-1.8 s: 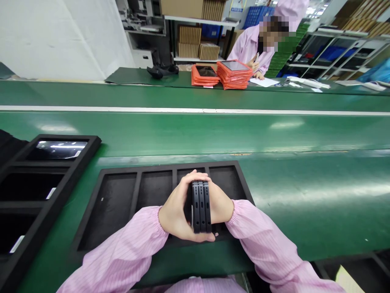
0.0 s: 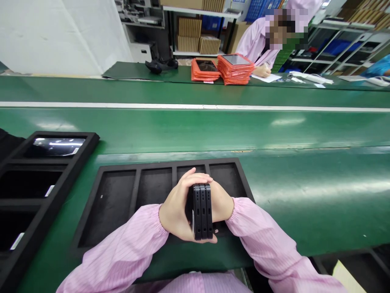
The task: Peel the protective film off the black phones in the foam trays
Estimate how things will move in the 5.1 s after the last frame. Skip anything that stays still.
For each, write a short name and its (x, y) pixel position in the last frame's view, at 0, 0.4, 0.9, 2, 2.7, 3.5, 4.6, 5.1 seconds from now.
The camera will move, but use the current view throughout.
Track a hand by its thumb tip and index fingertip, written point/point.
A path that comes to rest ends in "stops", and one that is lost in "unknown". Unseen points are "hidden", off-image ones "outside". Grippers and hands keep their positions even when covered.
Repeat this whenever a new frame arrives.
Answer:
left hand: (219, 252)/(210, 183) (219, 255)/(210, 184) (220, 258)/(212, 185) (219, 254)/(212, 184) (219, 256)/(212, 187) (219, 257)/(213, 187) (215, 240)/(210, 177) (218, 252)/(212, 184)
right hand: (187, 220)/(186, 188) (189, 222)/(188, 187) (189, 223)/(187, 187) (189, 225)/(189, 184) (190, 225)/(190, 185) (190, 227)/(190, 185) (188, 221)/(188, 183) (188, 222)/(186, 186)

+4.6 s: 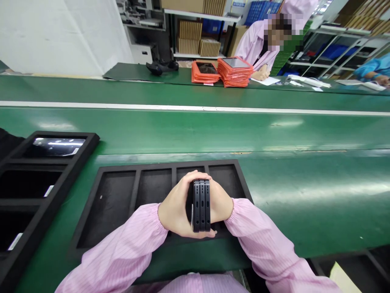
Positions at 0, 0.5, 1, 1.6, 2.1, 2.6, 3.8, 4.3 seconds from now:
stack of three black phones: (200, 205) (202, 215) (202, 215) (202, 219) (203, 207) (203, 208) (207, 205) (198, 204)
left hand: (214, 241)/(210, 178) (217, 252)/(211, 185) (217, 250)/(211, 185) (216, 255)/(211, 190) (216, 249)/(211, 181) (216, 252)/(211, 181) (211, 238)/(222, 245) (201, 170)/(203, 160)
right hand: (187, 221)/(188, 184) (187, 223)/(185, 187) (187, 222)/(186, 187) (188, 222)/(188, 189) (188, 219)/(188, 184) (188, 222)/(189, 187) (197, 184)/(195, 174) (190, 190)/(192, 166)

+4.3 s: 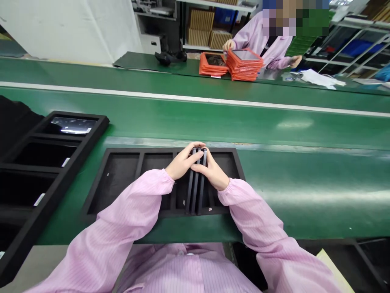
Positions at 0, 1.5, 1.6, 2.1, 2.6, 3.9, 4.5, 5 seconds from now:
left hand: (201, 149)/(204, 143) (194, 166)/(207, 148) (193, 166)/(207, 149) (197, 165)/(203, 150) (191, 172)/(204, 149) (187, 179)/(204, 148) (193, 179)/(208, 151) (202, 172)/(195, 131)
right hand: (190, 166)/(193, 147) (201, 163)/(197, 147) (201, 163)/(197, 148) (198, 164)/(195, 145) (197, 171)/(195, 146) (196, 177)/(195, 146) (193, 180)/(196, 146) (186, 187)/(208, 140)

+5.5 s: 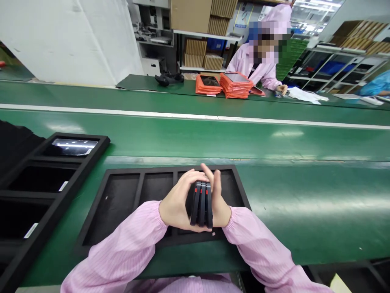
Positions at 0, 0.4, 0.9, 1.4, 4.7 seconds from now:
stack of three black phones: (200, 204) (201, 200) (202, 206) (199, 213) (194, 217)
left hand: (209, 233)/(209, 179) (213, 236)/(205, 177) (214, 238)/(210, 183) (204, 254)/(203, 186) (192, 291)/(217, 279)
right hand: (187, 221)/(213, 170) (189, 213)/(200, 171) unknown

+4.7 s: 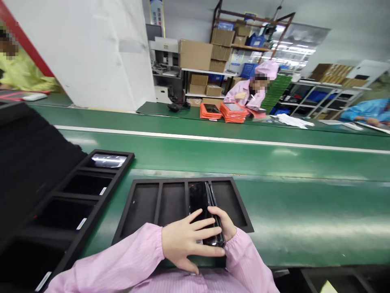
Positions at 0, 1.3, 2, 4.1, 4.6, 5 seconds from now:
black foam tray with an empty slot: (184, 210) (184, 210) (181, 205) (308, 205) stops
black foam tray with four phones: (76, 199) (76, 199) (76, 199) (79, 197) (154, 201) (201, 207)
left hand: (205, 263)/(221, 252) (144, 226)/(146, 213) (140, 226)/(135, 210) (120, 190)/(114, 190) (170, 222)/(166, 219) (200, 248)/(201, 237)
right hand: (204, 208)/(202, 216) (186, 189)/(189, 186) (224, 192)/(229, 183) unknown

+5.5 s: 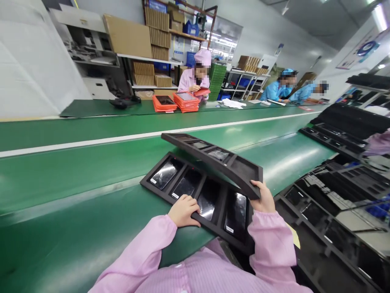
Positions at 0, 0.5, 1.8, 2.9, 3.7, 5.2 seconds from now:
black foam tray with an empty slot: (216, 159) (167, 191) (282, 174) (271, 165) (271, 165) hidden
black foam tray with four phones: (198, 195) (209, 198) (215, 184) (220, 183) (177, 191) (148, 190)
left hand: (202, 228)/(198, 214) (149, 207)/(151, 205) (212, 217)/(212, 208) (225, 219)/(219, 206) (115, 185)/(112, 179) (108, 184)/(114, 187)
right hand: (250, 181)/(253, 175) (228, 207)/(231, 190) (316, 205)/(317, 208) (258, 218)/(272, 218) (216, 178)/(218, 166) (122, 191)/(121, 194)

